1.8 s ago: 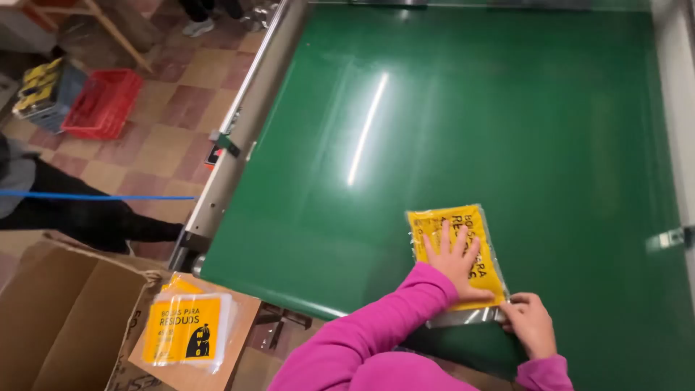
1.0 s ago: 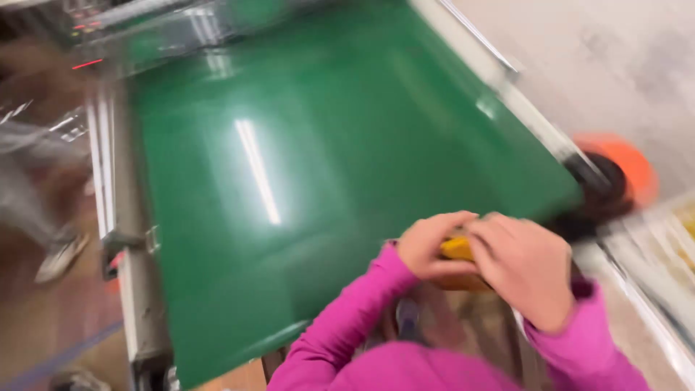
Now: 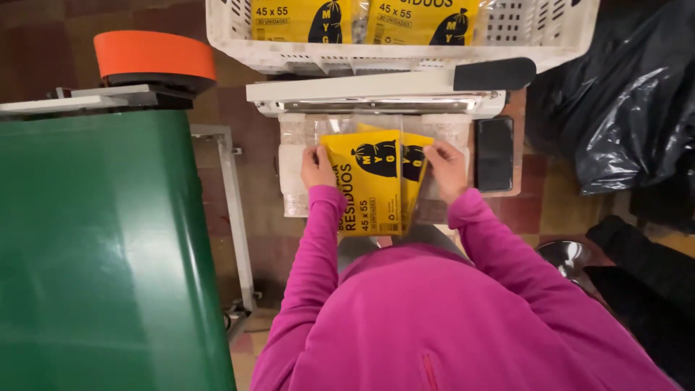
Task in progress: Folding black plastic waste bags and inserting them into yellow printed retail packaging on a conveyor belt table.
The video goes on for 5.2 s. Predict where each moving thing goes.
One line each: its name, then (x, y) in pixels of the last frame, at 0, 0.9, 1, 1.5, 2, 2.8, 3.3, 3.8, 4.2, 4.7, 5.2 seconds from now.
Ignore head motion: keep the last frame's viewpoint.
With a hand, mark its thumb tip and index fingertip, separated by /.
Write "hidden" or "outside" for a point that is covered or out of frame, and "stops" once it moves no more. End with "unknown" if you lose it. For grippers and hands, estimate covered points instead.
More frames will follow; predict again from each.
filled yellow waste-bag pack: (362, 180) (335, 153) (335, 151) (326, 148) stops
filled yellow waste-bag pack: (413, 179) (417, 155) (419, 152) (412, 148) (409, 153) stops
white heat sealer arm with black handle: (391, 84) (391, 84) (391, 84) (391, 84) (381, 80) (359, 92) stops
left hand: (322, 146)/(321, 146) (295, 103)/(289, 111) (295, 102)/(288, 110) (356, 136)/(334, 105) (398, 152)/(368, 112) (354, 131)/(315, 111) (355, 142)/(307, 125) stops
right hand: (425, 148)/(424, 150) (452, 106)/(462, 100) (454, 104)/(466, 97) (371, 158)/(376, 123) (398, 72)/(407, 61) (407, 89)/(412, 73) (408, 88)/(414, 72) (408, 88)/(414, 71) (408, 88)/(415, 71) (409, 89)/(416, 69) (408, 88)/(418, 77)

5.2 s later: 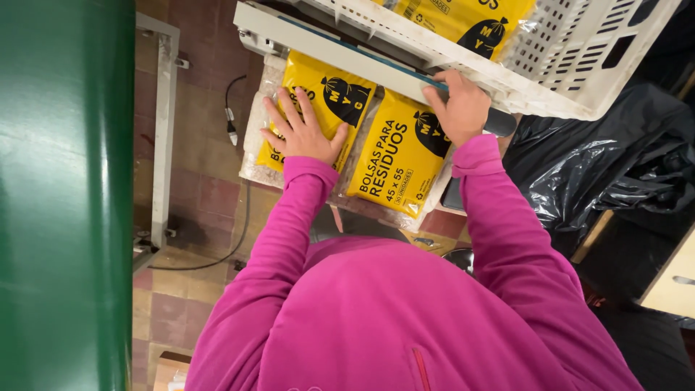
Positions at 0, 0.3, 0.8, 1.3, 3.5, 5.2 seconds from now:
white heat sealer arm with black handle: (372, 70) (373, 68) (379, 68) (230, 132) stops
left hand: (344, 125)/(297, 88) (344, 123)/(297, 87) (341, 123)/(295, 85) (327, 112)/(275, 74) (138, 352)/(85, 378) (9, 330)/(13, 327)
right hand: (425, 88)/(439, 80) (426, 88)/(438, 81) (426, 84)/(439, 80) (433, 127)/(440, 115) (78, 222)/(38, 191) unknown

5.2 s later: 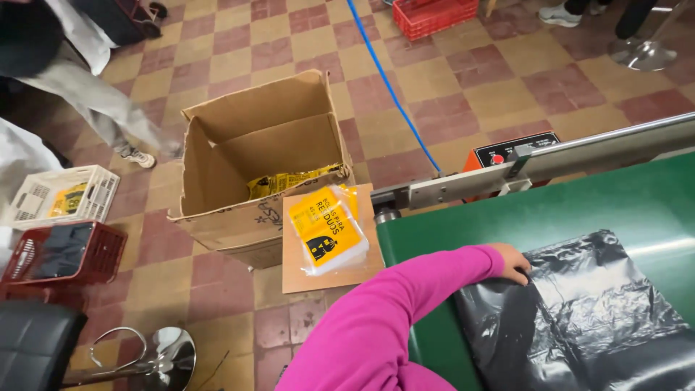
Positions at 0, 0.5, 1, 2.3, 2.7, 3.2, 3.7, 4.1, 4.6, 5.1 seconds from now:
stack of black plastic bags: (576, 320) (578, 332) (551, 325) (516, 333) (517, 348) (513, 386) (493, 342) stops
left hand: (525, 286)/(525, 276) (518, 276)/(521, 268) (506, 264)/(504, 258) (465, 329)/(502, 293) (444, 333)/(449, 325) (501, 331)/(498, 319) outside outside outside outside

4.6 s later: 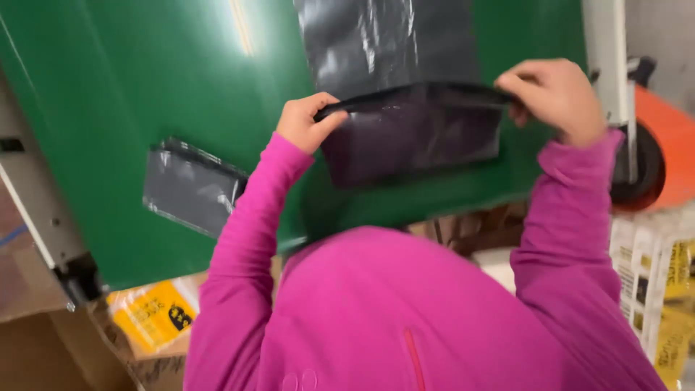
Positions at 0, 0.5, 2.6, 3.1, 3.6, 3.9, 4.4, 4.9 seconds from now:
stack of black plastic bags: (407, 98) (390, 96) (429, 152) (412, 164) (219, 272) (117, 207) (215, 211) (323, 155)
yellow printed packaging sleeve: (154, 315) (154, 315) (154, 315) (154, 315) (182, 333) (181, 310) (181, 314) (126, 259)
left hand: (341, 134)/(337, 126) (323, 115)/(319, 115) (397, 138)/(384, 128) (365, 213)/(351, 199) (210, 320)/(203, 316) (216, 303)/(204, 302) (196, 299)/(198, 301) (159, 247)/(159, 237)
right hand: (498, 98)/(498, 93) (419, 13)/outside (451, 185)/(453, 146) (427, 134)/(427, 115) (136, 296)/(132, 274) (64, 280)/(56, 262) (217, 244)/(202, 226) (329, 160)/(326, 153)

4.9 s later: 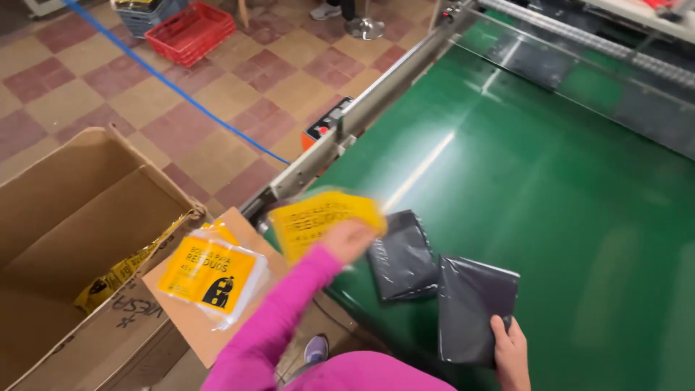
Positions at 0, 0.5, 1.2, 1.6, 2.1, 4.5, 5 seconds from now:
stack of black plastic bags: (403, 256) (403, 256) (403, 256) (403, 256) (403, 256) hidden (455, 319)
stack of black plastic bags: (476, 311) outside outside (483, 384) (487, 366) hidden hidden
yellow printed packaging sleeve: (324, 223) (517, 285) (527, 289) (543, 299) (522, 299) hidden (531, 313)
yellow printed packaging sleeve: (208, 274) (208, 274) (208, 274) (208, 274) (208, 274) (210, 251) (392, 242)
left hand: (368, 241)/(368, 237) (488, 341)/(486, 324) (505, 343)/(503, 325) (521, 347)/(522, 343) (463, 316)/(462, 309) (244, 254)/(245, 251) (403, 271)/(401, 266)
right hand: (496, 319)/(492, 312) outside outside (507, 378)/(509, 371) (528, 354)/(521, 358) unknown

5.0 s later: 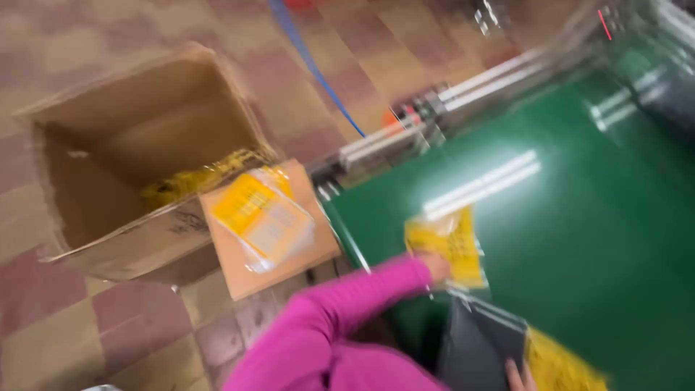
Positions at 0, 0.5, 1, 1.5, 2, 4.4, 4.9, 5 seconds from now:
stack of black plastic bags: (481, 348) (467, 348) (435, 320) (427, 314) (426, 309) hidden hidden hidden
yellow printed packaging sleeve: (445, 250) (439, 228) (445, 229) (448, 231) (447, 245) (540, 379) outside outside
left hand: (444, 280)/(443, 274) (446, 284)/(445, 278) (451, 286)/(457, 260) (450, 292)/(456, 285) (405, 261)/(403, 255) outside outside/(531, 377) (488, 390)/(513, 374)
right hand: (508, 360)/(500, 348) (490, 362)/(488, 349) (460, 325)/(465, 317) (450, 294)/(457, 292) (468, 300)/(464, 304) outside outside outside

